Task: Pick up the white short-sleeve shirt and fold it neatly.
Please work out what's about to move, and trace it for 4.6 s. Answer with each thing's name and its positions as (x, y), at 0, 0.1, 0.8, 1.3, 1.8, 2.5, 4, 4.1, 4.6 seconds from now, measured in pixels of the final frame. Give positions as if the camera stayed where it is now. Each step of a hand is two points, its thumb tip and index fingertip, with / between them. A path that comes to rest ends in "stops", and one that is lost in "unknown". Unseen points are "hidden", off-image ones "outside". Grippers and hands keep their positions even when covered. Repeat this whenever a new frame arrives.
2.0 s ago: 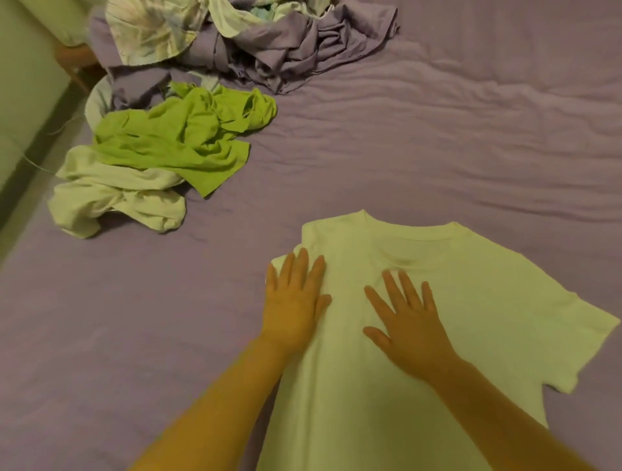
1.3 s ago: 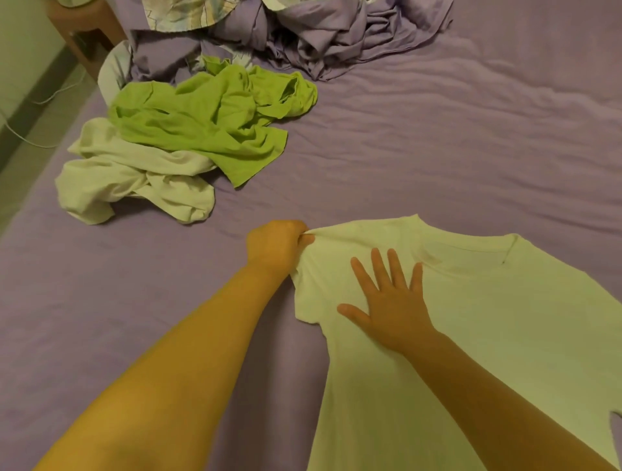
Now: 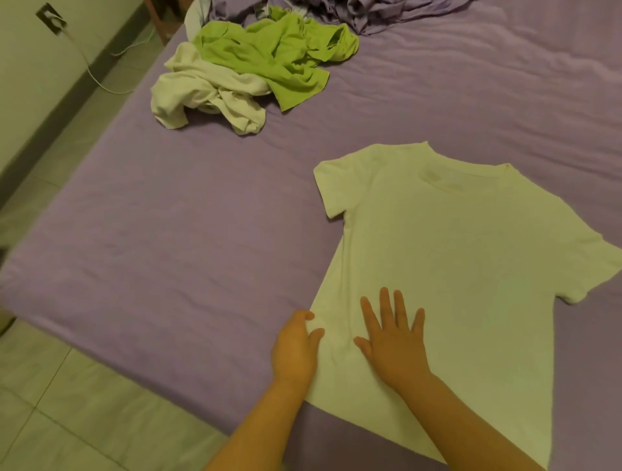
white short-sleeve shirt: (449, 286) (449, 285) (437, 299) (436, 294) (439, 294) (431, 289) (457, 264) (454, 264) (428, 278)
left hand: (319, 323)/(310, 312) (315, 320)/(307, 317) (317, 345)/(305, 338) (288, 352)/(276, 374) (401, 432)/(401, 410) (468, 436)/(479, 376) (530, 227)/(540, 197) (504, 229)/(507, 203) (453, 241)/(451, 216)
right hand: (357, 323)/(371, 299) (359, 333)/(371, 295) (339, 379)/(357, 341) (358, 437)/(380, 387) (382, 418)/(381, 414) (495, 441)/(499, 412) (553, 237)/(586, 213) (527, 234)/(549, 207) (501, 233)/(523, 226)

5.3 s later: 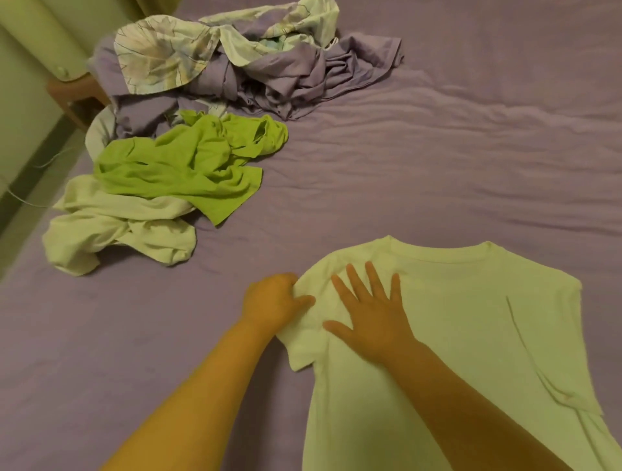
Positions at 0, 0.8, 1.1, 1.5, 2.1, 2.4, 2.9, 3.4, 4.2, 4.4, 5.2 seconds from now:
white short-sleeve shirt: (442, 408) (450, 428) (450, 419) (450, 419) (446, 431) (450, 420) (435, 359) (426, 351) (425, 340) (424, 344) (413, 338)
left hand: (313, 294)/(299, 289) (348, 303)/(351, 278) (382, 325)/(361, 285) outside outside outside (345, 324)/(356, 313) (350, 304)/(350, 271) (425, 316)/(435, 293) (476, 313)/(459, 272) (555, 348)/(532, 299)
right hand: (325, 318)/(336, 270) (395, 373)/(403, 333) (399, 379)/(406, 335) outside outside outside (513, 334)/(511, 335) (494, 333)/(484, 310) (495, 304)/(507, 265) (554, 273)/(554, 279) (558, 310)/(580, 274)

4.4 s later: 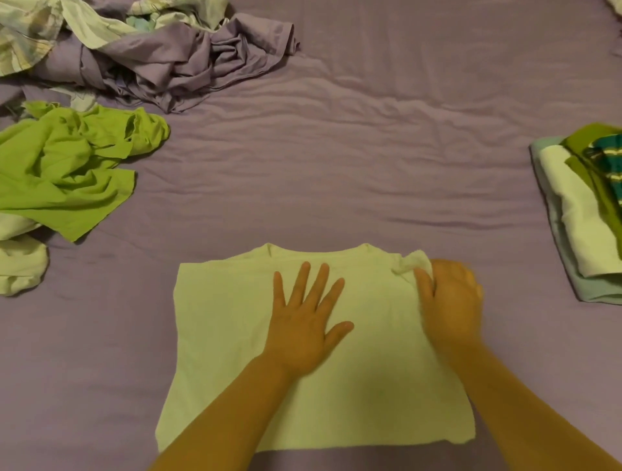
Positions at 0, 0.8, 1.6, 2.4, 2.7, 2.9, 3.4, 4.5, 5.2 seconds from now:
white short-sleeve shirt: (321, 348) (308, 348) (269, 349) (240, 360) (245, 355) (245, 359) (291, 355) outside outside
left hand: (349, 320)/(338, 277) (418, 347)/(404, 298) (298, 354)/(294, 327) (184, 382)/(172, 348) (200, 330)/(178, 325) (213, 322)/(205, 333) (225, 276)/(240, 263) outside outside
right hand: (423, 272)/(426, 276) (420, 310)/(442, 272) (320, 312)/(309, 284) (187, 277)/(172, 249) (260, 310)/(301, 270) (274, 331)/(298, 321) (370, 288)/(357, 285) outside outside

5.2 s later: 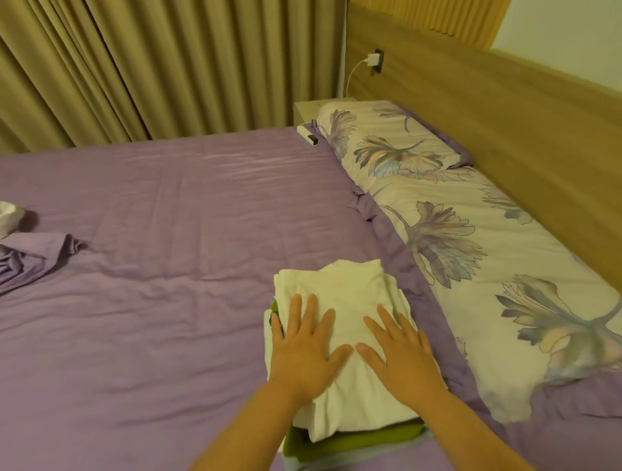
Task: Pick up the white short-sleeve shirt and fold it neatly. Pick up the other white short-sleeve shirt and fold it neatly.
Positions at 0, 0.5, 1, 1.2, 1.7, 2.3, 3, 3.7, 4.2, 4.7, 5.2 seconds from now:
white short-sleeve shirt: (350, 345) (327, 357) stops
left hand: (348, 340)/(330, 301) (333, 369)/(318, 332) outside unknown
right hand: (363, 343)/(367, 309) (351, 360)/(362, 334) outside unknown

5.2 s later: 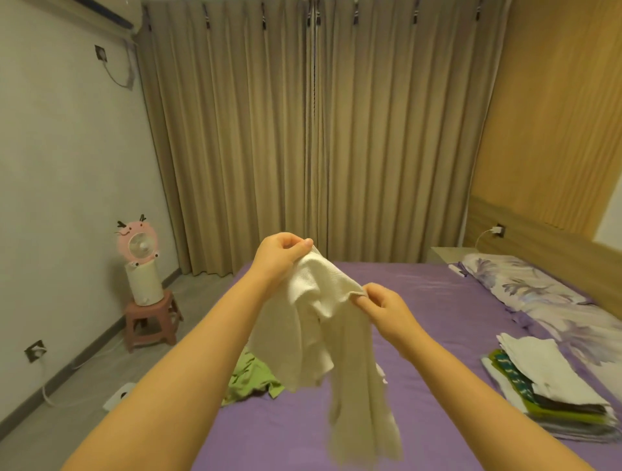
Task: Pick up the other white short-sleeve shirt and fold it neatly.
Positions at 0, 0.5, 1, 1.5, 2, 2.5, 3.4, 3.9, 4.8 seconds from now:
white short-sleeve shirt: (330, 340) (344, 391) (328, 357) (361, 391) (401, 356) (428, 380) (451, 350) (437, 337) (445, 364)
left hand: (311, 240)/(310, 251) (330, 300)/(326, 283) (326, 283)/(327, 288) (361, 306)/(359, 283) (406, 281)/(397, 259) (419, 283)/(411, 290) (463, 260)/(468, 261) (434, 233)/(438, 237) (437, 273)/(445, 284)
right hand: (351, 296)/(355, 308) (327, 280)/(335, 285) (334, 291)/(334, 271) (390, 289)/(399, 276) (441, 310)/(423, 268) (444, 272)/(439, 271) (481, 252)/(474, 264) (469, 245)/(457, 252) (469, 272)/(454, 265)

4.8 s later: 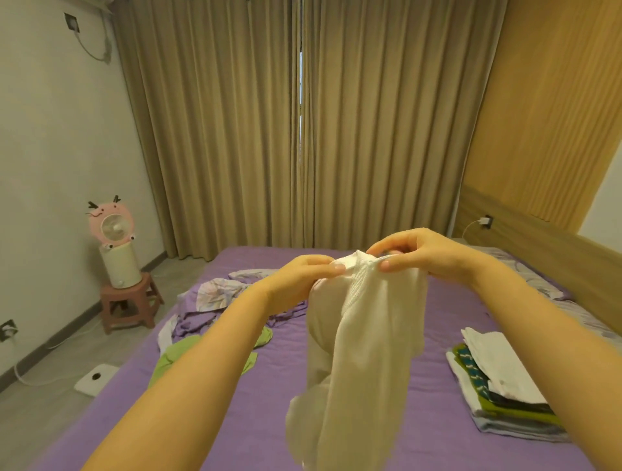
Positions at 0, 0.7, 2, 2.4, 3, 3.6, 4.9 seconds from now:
white short-sleeve shirt: (358, 364) (379, 333) (351, 351) (353, 347) (358, 368) (411, 373) (351, 394)
left hand: (346, 265)/(353, 278) (303, 303)/(303, 302) (383, 250)/(378, 262) (350, 233)/(352, 244) (329, 244)/(331, 264) (387, 316)/(377, 274) (284, 314)/(281, 299)
right hand: (377, 265)/(365, 256) (408, 219)/(403, 221) (383, 249)/(376, 246) (367, 304)/(369, 311) (383, 273)/(373, 271) (397, 266)/(401, 264) (401, 324)/(392, 310)

